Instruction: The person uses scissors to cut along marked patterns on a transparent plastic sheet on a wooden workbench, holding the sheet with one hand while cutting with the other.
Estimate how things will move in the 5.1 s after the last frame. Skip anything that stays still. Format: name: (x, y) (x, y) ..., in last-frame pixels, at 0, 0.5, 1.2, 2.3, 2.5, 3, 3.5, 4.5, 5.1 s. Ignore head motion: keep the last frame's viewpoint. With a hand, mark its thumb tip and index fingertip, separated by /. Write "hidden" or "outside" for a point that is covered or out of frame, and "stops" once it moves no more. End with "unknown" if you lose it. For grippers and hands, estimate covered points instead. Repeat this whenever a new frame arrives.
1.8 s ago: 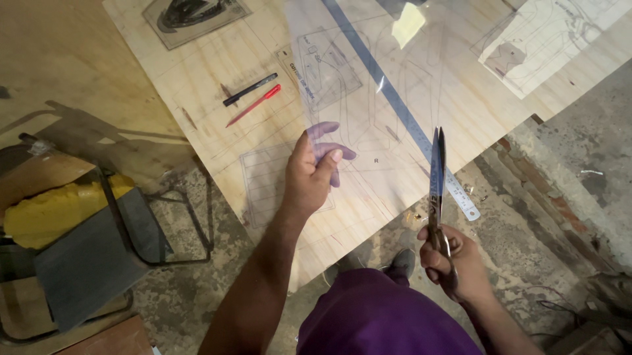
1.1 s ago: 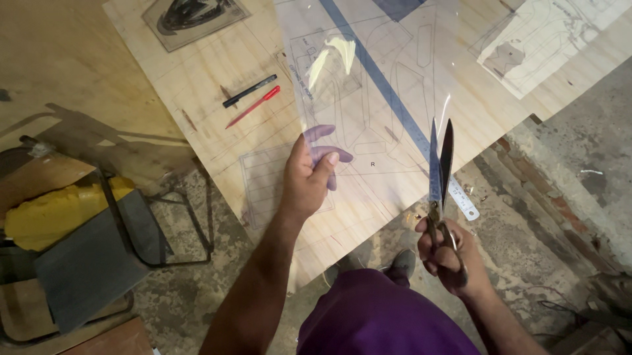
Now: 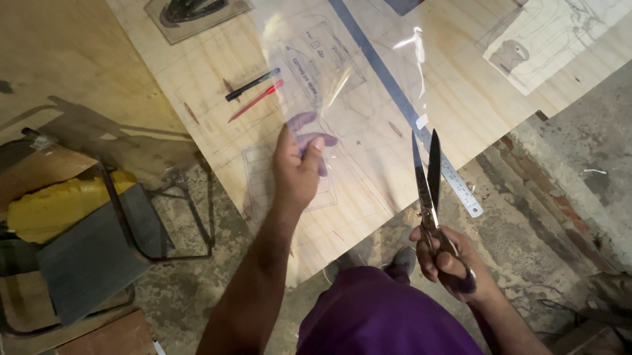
large metal scissors: (430, 212) (426, 216) (435, 205) (435, 201) (436, 195) (435, 189) (436, 180) (439, 175) (437, 180)
transparent plastic sheet with traced patterns: (344, 84) (345, 87) (371, 100) (376, 110) (379, 116) (378, 123) (381, 134) (382, 154) (372, 162)
left hand: (319, 140)/(313, 114) (315, 145)/(308, 118) (335, 165)/(334, 141) (335, 172)/(335, 148) (337, 176)/(338, 152) (336, 180)/(337, 157) (338, 189)/(339, 166) (338, 203)/(340, 181) (320, 203)/(327, 179)
right hand: (448, 260)/(414, 239) (451, 262)/(412, 244) (437, 250)/(419, 230) (430, 244)/(418, 227) (428, 235)/(421, 223) (426, 228)/(420, 213) (428, 219)/(420, 202) (422, 206)/(421, 200) (419, 213)/(419, 205)

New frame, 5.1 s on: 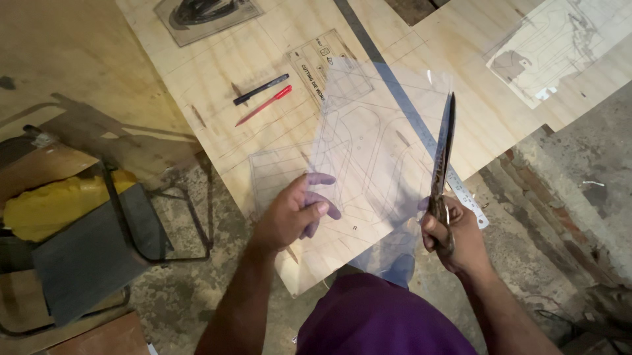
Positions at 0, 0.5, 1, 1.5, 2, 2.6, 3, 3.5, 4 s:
large metal scissors: (438, 185) (438, 198) (441, 193) (463, 195) (453, 203) (443, 205) (439, 210) (434, 213) (432, 213)
transparent plastic sheet with traced patterns: (375, 166) (339, 177) (351, 175) (384, 177) (385, 107) (365, 134) (362, 149) (359, 152) (365, 157)
left hand: (323, 205)/(330, 182) (292, 198)/(307, 175) (337, 165)/(345, 155) (383, 190)/(392, 181) (314, 162)/(318, 140) (332, 195)/(360, 158) (384, 162)/(387, 156) (409, 152)/(399, 148) (410, 157)/(400, 151)
right hand: (420, 218)/(420, 210) (450, 239)/(429, 221) (473, 234)/(424, 219) (501, 239)/(437, 215) (455, 248)/(438, 228) (449, 252)/(425, 233) (441, 257)/(423, 238) (441, 258)/(416, 237) (432, 253)/(415, 241)

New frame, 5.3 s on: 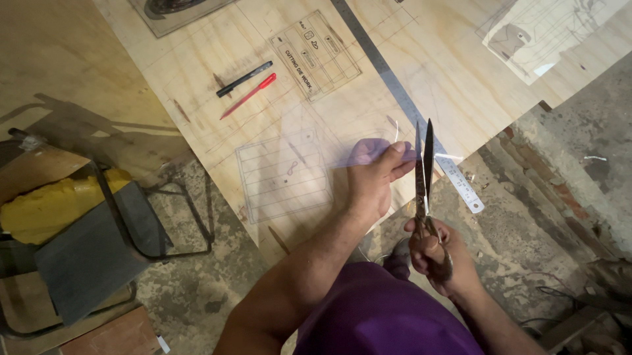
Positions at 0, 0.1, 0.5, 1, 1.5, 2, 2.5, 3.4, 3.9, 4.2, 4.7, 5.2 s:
large metal scissors: (423, 200) (423, 201) (422, 203) (419, 206) (426, 207) (424, 208) (429, 203) (424, 198) (425, 192) (429, 188) (428, 186) (434, 182)
transparent plastic sheet with traced patterns: (360, 138) (361, 138) (356, 143) (354, 144) (360, 140) (359, 124) (349, 110) (350, 121) (349, 131) (352, 143) (353, 154) (352, 170)
left hand: (400, 146)/(391, 142) (397, 146)/(390, 141) (398, 146)/(390, 143) (394, 150)/(388, 146) (281, 141)/(285, 133) (298, 154)/(292, 129) (283, 153)/(276, 130) (279, 161)/(271, 137) (281, 163)/(275, 141) (283, 169)/(279, 146) (284, 178)/(283, 157) (291, 185)/(291, 164)
right hand: (431, 242)/(408, 230) (435, 242)/(407, 231) (424, 244)/(408, 233) (412, 242)/(407, 236) (420, 241)/(415, 238) (422, 242)/(415, 239) (428, 253)/(416, 235) (413, 244)/(410, 228) (411, 241)/(410, 224) (413, 239)/(412, 223) (410, 234)/(411, 222) (420, 230)/(415, 215)

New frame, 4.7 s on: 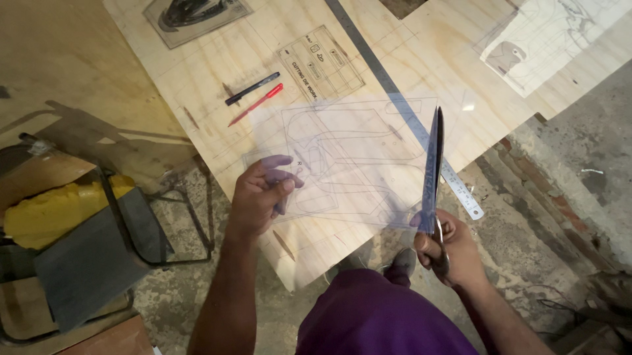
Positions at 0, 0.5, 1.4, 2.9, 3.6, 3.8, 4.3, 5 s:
large metal scissors: (431, 193) (437, 189) (539, 175) (429, 202) (429, 199) (429, 198) stops
transparent plastic sheet with traced patterns: (358, 161) (357, 176) (393, 135) (359, 74) (358, 75) (358, 76) (361, 78) (365, 84)
left hand: (291, 182)/(290, 162) (297, 189)/(297, 169) (322, 183)/(361, 151) (393, 140)/(394, 122) (394, 142)/(395, 123) (394, 142)/(395, 122) (394, 141)/(397, 124) (395, 147)/(398, 130)
right hand: (413, 240)/(413, 228) (423, 235)/(418, 221) (476, 180)/(503, 177) (417, 254)/(409, 230) (420, 254)/(409, 229) (424, 255)/(409, 228) (420, 252)/(409, 231) (413, 246)/(408, 228)

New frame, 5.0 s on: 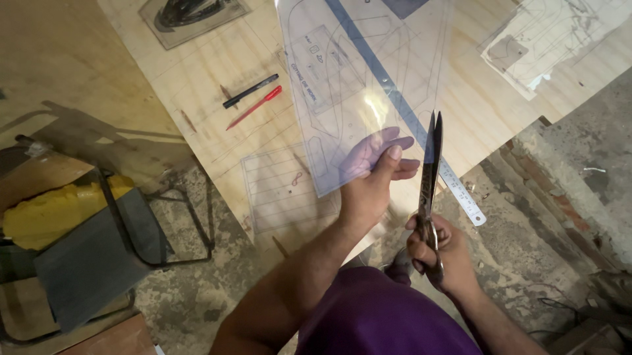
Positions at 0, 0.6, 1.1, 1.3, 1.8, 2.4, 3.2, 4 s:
large metal scissors: (427, 195) (428, 193) (431, 190) (432, 188) (437, 183) stops
transparent plastic sheet with traced patterns: (363, 84) (372, 87) (381, 93) (388, 98) (390, 104) (389, 113) (393, 131) (392, 136)
left hand: (394, 148)/(397, 131) (397, 157)/(400, 138) (400, 165)/(403, 146) (401, 170)/(404, 152) (403, 180)/(406, 164) (400, 191)/(403, 174) (405, 213)/(408, 198) (405, 218)/(412, 203)
right hand: (412, 248)/(407, 230) (407, 241)/(408, 227) (410, 238)/(411, 222) (415, 234)/(412, 219) (433, 231)/(418, 217) (430, 223)/(423, 216) (420, 219)/(419, 202) (416, 212)/(414, 202)

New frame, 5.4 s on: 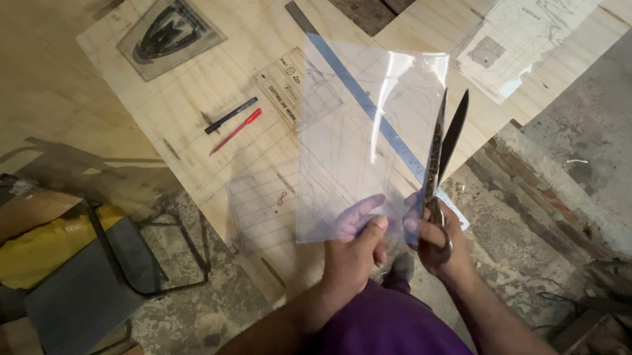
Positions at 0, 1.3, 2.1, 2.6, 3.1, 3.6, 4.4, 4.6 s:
large metal scissors: (432, 185) (434, 177) (432, 191) (428, 197) (425, 201) (423, 202) (420, 205) (419, 206)
transparent plastic sheet with traced patterns: (367, 146) (378, 166) (319, 133) (318, 135) (317, 137) (315, 139) (321, 130) (328, 129)
left hand: (383, 220)/(383, 200) (393, 241)/(400, 226) (301, 204)/(313, 186) (289, 205)/(304, 190) (283, 204)/(298, 189) (279, 203)/(295, 190) (276, 179)/(287, 176) (279, 179)/(289, 172)
right hand: (411, 225)/(409, 204) (416, 210)/(415, 194) (424, 241)/(417, 220) (424, 251)/(418, 226) (424, 254)/(419, 229) (421, 256)/(418, 234) (413, 263)/(414, 240) (411, 260)/(413, 239)

